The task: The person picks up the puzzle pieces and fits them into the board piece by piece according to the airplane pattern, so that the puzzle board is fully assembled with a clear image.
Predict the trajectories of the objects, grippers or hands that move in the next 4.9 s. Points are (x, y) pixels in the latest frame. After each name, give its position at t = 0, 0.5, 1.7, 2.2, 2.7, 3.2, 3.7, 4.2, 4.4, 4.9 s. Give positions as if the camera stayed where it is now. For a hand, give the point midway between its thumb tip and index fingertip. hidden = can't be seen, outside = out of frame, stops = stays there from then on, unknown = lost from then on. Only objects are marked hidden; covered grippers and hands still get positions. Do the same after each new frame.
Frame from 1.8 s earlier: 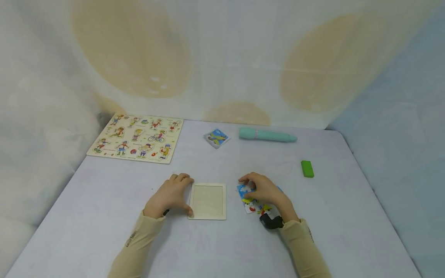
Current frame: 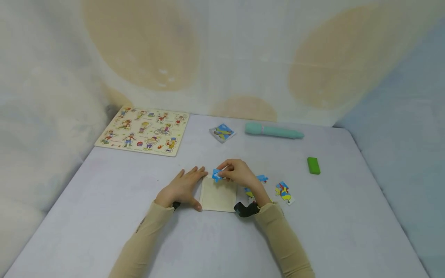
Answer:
blue cloud corner puzzle piece: (217, 175) (211, 185) stops
blue sky edge puzzle piece: (262, 178) (262, 178) (262, 178) (262, 178) (262, 178) (262, 179) (261, 178) (255, 171) (248, 174) (233, 175)
right hand: (219, 172) (213, 179) (213, 176) (239, 167) (266, 170) (263, 178) (264, 178) (259, 170) (253, 171) (238, 172)

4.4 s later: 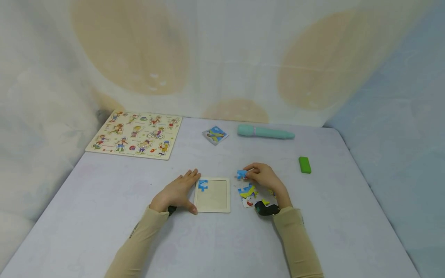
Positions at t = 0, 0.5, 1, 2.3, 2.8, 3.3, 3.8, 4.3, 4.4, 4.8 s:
blue sky edge puzzle piece: (241, 175) (226, 177) (216, 180) (213, 184) stops
red airplane tail puzzle piece: (275, 187) (275, 187) (275, 187) (275, 187) (275, 187) (275, 187) (274, 187) (273, 187) (273, 187) (269, 180)
right hand: (246, 172) (232, 173) (222, 177) (219, 178) (248, 165) (277, 175) (275, 182) (275, 183) (275, 183) (271, 177)

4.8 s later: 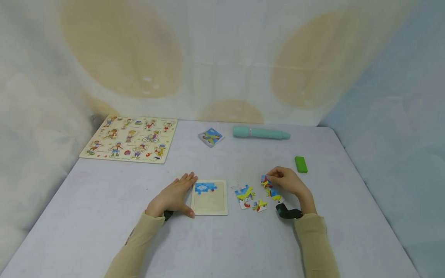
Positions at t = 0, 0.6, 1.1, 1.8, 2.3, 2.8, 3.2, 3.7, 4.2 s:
red airplane tail puzzle piece: (266, 181) (235, 175) (221, 184) (219, 188) stops
right hand: (268, 177) (237, 172) (223, 180) (221, 182) (221, 182) (230, 179) (240, 183) (242, 191) (242, 194)

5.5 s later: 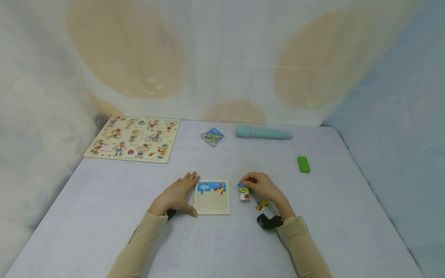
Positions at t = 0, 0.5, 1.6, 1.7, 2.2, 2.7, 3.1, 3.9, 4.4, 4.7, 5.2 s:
airplane nose puzzle piece: (243, 188) (244, 191) (206, 192) (204, 193) stops
right hand: (243, 184) (244, 185) (209, 184) (206, 186) (205, 187) (204, 187) (207, 183) (251, 177) (250, 184) (250, 178) (248, 186)

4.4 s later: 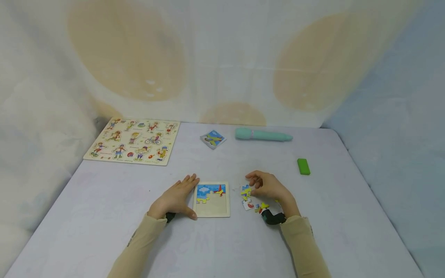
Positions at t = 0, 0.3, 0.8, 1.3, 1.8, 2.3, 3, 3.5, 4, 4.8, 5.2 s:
yellow airplane fuselage puzzle piece: (246, 191) (245, 190) (245, 187) (242, 188) (236, 186) (222, 184) (215, 195) (211, 198) stops
right hand: (250, 186) (250, 180) (248, 188) (246, 188) (241, 184) (229, 182) (221, 190) (217, 194) (216, 194) (230, 184) (254, 183)

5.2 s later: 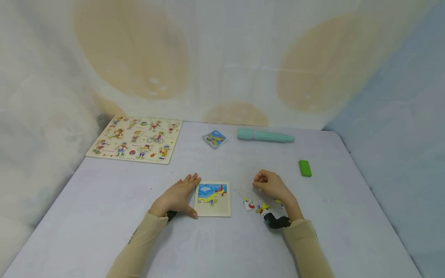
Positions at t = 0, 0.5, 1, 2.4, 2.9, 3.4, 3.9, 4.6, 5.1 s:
blue and yellow wing puzzle piece: (277, 195) (277, 195) (276, 194) (273, 188) (272, 187) (266, 186) (241, 187) (224, 195) (222, 197)
right hand: (255, 184) (273, 189) (276, 193) (276, 184) (276, 182) (268, 181) (245, 183) (229, 190) (226, 194)

